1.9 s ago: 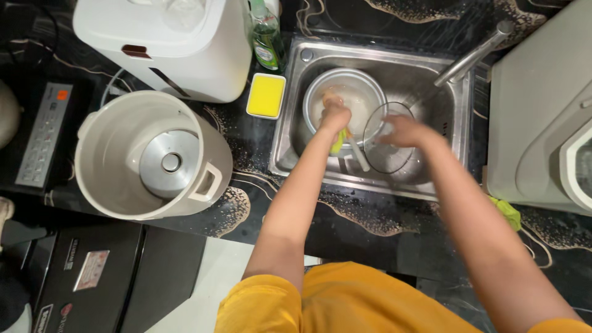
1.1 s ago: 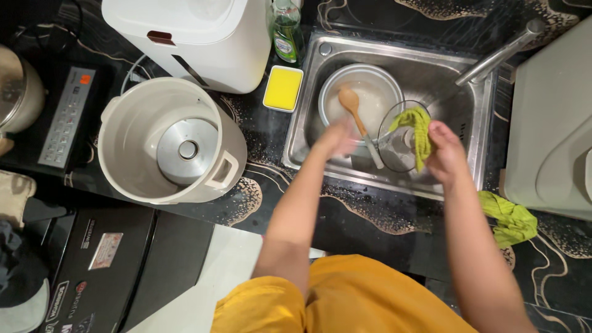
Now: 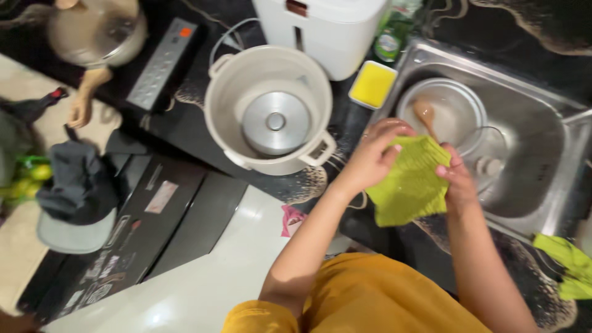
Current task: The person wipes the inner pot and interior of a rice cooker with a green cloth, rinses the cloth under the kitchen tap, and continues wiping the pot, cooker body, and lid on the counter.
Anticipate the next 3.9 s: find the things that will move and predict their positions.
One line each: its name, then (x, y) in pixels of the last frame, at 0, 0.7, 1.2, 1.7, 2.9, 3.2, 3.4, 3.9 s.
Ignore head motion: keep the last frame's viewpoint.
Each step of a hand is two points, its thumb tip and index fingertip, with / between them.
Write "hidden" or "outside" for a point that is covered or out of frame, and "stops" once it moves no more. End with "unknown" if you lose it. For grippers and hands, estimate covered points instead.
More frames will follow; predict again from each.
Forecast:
green cleaning cloth: (410, 180) (335, 124) (337, 102) (313, 73) (315, 70) (306, 158) (253, 131) (282, 156)
beige rice cooker body: (270, 111) (281, 115) (287, 114) (290, 118) stops
left hand: (399, 147)/(409, 128) (238, 126)/(216, 97) (239, 133)/(219, 99) (237, 129)/(212, 98) (232, 128)/(215, 100) (228, 125)/(210, 102) (225, 118)/(215, 104) (234, 124)/(213, 105)
right hand: (435, 162)/(433, 153) (330, 129)/(335, 101) (338, 122)/(333, 97) (295, 88)/(276, 68) (331, 114)/(329, 103) (293, 158)/(296, 162) (254, 131)/(250, 130) (285, 157)/(278, 154)

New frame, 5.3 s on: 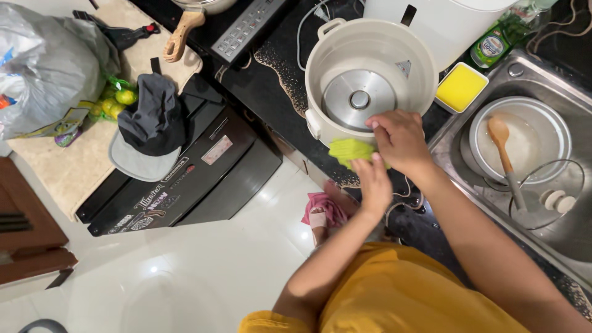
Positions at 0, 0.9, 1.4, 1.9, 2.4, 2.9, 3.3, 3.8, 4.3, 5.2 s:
green cleaning cloth: (351, 151) (334, 144) (306, 115) (303, 105) (320, 47) (319, 112) (365, 131) (406, 131) (435, 76) (392, 113)
beige rice cooker body: (370, 87) (369, 83) (370, 83) (370, 84) (372, 86) (371, 86) (367, 83) (368, 84) (370, 86) (330, 82)
left hand: (376, 156)/(366, 149) (352, 149)/(353, 143) (315, 120)/(313, 111) (303, 95)/(315, 93) (320, 60)/(322, 37) (345, 118)/(321, 102) (381, 149)/(376, 133) (357, 116)/(353, 89) (358, 127)/(362, 82) (310, 133)/(310, 88)
right hand: (376, 125)/(371, 125) (375, 129)/(367, 129) (373, 134)/(369, 130) (374, 140)/(371, 134) (371, 142)/(374, 137) (372, 138)/(371, 130) (386, 160)/(381, 148) (403, 142)/(416, 128) (432, 86)/(414, 86) (378, 136)/(380, 120)

